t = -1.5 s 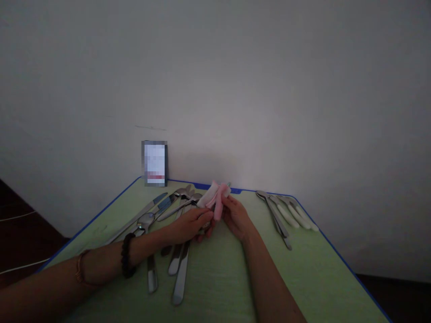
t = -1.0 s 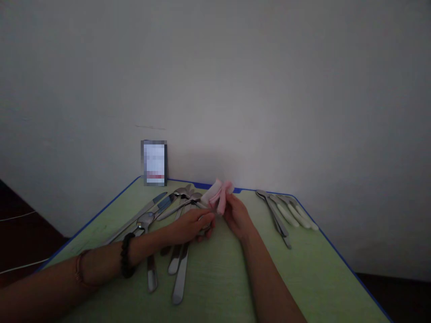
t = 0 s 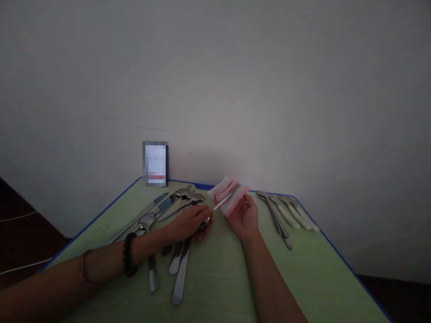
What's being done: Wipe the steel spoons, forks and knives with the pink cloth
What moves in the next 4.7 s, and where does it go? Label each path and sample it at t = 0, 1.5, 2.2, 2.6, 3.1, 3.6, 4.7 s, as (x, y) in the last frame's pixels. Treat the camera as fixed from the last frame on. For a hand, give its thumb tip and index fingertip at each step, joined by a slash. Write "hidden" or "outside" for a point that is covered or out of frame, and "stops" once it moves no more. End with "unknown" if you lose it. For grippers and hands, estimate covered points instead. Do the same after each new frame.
pink cloth: (228, 194) (231, 194) (232, 195) (242, 194) (221, 199) stops
steel spoon: (220, 205) (221, 206) (222, 208) (222, 210) (219, 195) (218, 201) (217, 203)
left hand: (216, 209)/(210, 223) (215, 210)/(211, 220) (216, 213)/(212, 228) (216, 214)/(211, 228) (212, 208)/(214, 221) (217, 220)/(214, 208) (216, 220)/(211, 224)
right hand: (241, 189)/(234, 186) (240, 185)/(233, 184) (235, 185)/(232, 187) (244, 186)/(243, 190) (220, 198)/(217, 198) (223, 192)/(222, 189) (222, 195)/(223, 190)

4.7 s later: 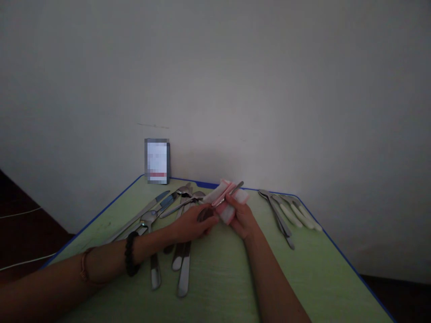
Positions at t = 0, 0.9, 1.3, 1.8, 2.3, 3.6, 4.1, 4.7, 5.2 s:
left hand: (218, 218)/(213, 222) (220, 216)/(216, 223) (219, 216)/(215, 223) (219, 216)/(216, 221) (218, 214)/(212, 224) (211, 198)/(207, 223) (211, 200)/(206, 225) stops
right hand: (224, 194)/(225, 189) (221, 195)/(221, 191) (221, 195)/(220, 188) (221, 195)/(223, 190) (224, 192)/(225, 187) (223, 191)/(219, 190) (231, 186)/(226, 187) (225, 188)/(219, 190) (226, 188)/(218, 190)

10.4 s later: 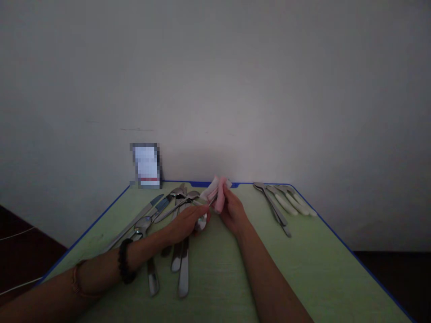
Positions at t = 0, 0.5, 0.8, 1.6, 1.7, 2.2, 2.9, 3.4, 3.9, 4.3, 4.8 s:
steel spoon: (211, 205) (209, 206) (213, 206) (198, 194) (196, 194) (185, 189) (201, 196) (208, 206) (207, 210) (212, 209) (202, 221)
left hand: (208, 204)/(204, 225) (210, 205)/(206, 223) (210, 206)/(205, 227) (200, 194)/(201, 186) (199, 193)/(202, 190) (191, 187)/(195, 188) (204, 197)/(204, 211) (209, 209)/(208, 221) (210, 210)/(210, 225) (210, 213)/(209, 230) (208, 210)/(206, 226)
right hand: (222, 182)/(215, 182) (214, 190)/(211, 188) (224, 183)/(220, 183) (221, 184)/(216, 185) (218, 186)/(213, 187) (217, 186)/(214, 186) (222, 182)/(213, 185) (216, 187)/(216, 188) (215, 190)/(213, 189) (223, 183)/(219, 187) (211, 187)/(209, 193)

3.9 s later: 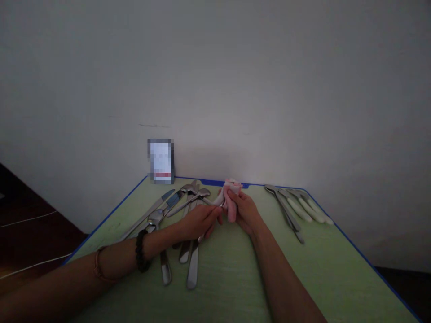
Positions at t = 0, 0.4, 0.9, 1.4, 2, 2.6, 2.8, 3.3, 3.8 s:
pink cloth: (230, 196) (234, 195) (226, 198) (238, 194) (244, 196) (244, 194) (234, 199) (244, 194) (232, 187)
steel spoon: (219, 209) (223, 209) (214, 219) (228, 204) (229, 209) (228, 208) (226, 204) (228, 205) (222, 198)
left hand: (222, 209)/(221, 224) (222, 213)/(220, 229) (220, 209)/(217, 225) (218, 212)/(215, 224) (220, 217)/(212, 229) (222, 214)/(210, 228) (217, 219)/(210, 226) (221, 218)/(210, 232) (222, 211)/(211, 225)
right hand: (227, 190)/(225, 189) (236, 184)/(231, 187) (224, 187)/(220, 192) (240, 182)/(234, 186) (247, 183)/(241, 185) (249, 176)/(245, 180) (235, 181)/(231, 185) (253, 179)/(245, 180) (235, 185)/(233, 183)

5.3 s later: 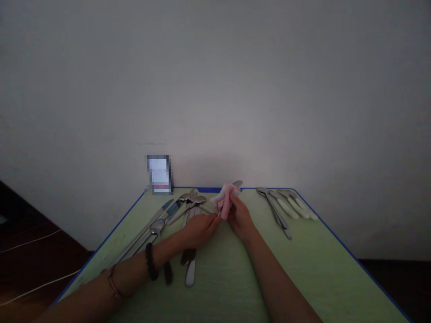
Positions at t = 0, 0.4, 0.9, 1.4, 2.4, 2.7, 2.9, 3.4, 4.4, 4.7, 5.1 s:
left hand: (220, 218)/(213, 229) (220, 219)/(211, 231) (219, 219)/(211, 231) (220, 218)/(211, 231) (220, 221)/(213, 231) (220, 222)/(213, 230) (221, 223)/(213, 229) (222, 225)/(211, 231) stops

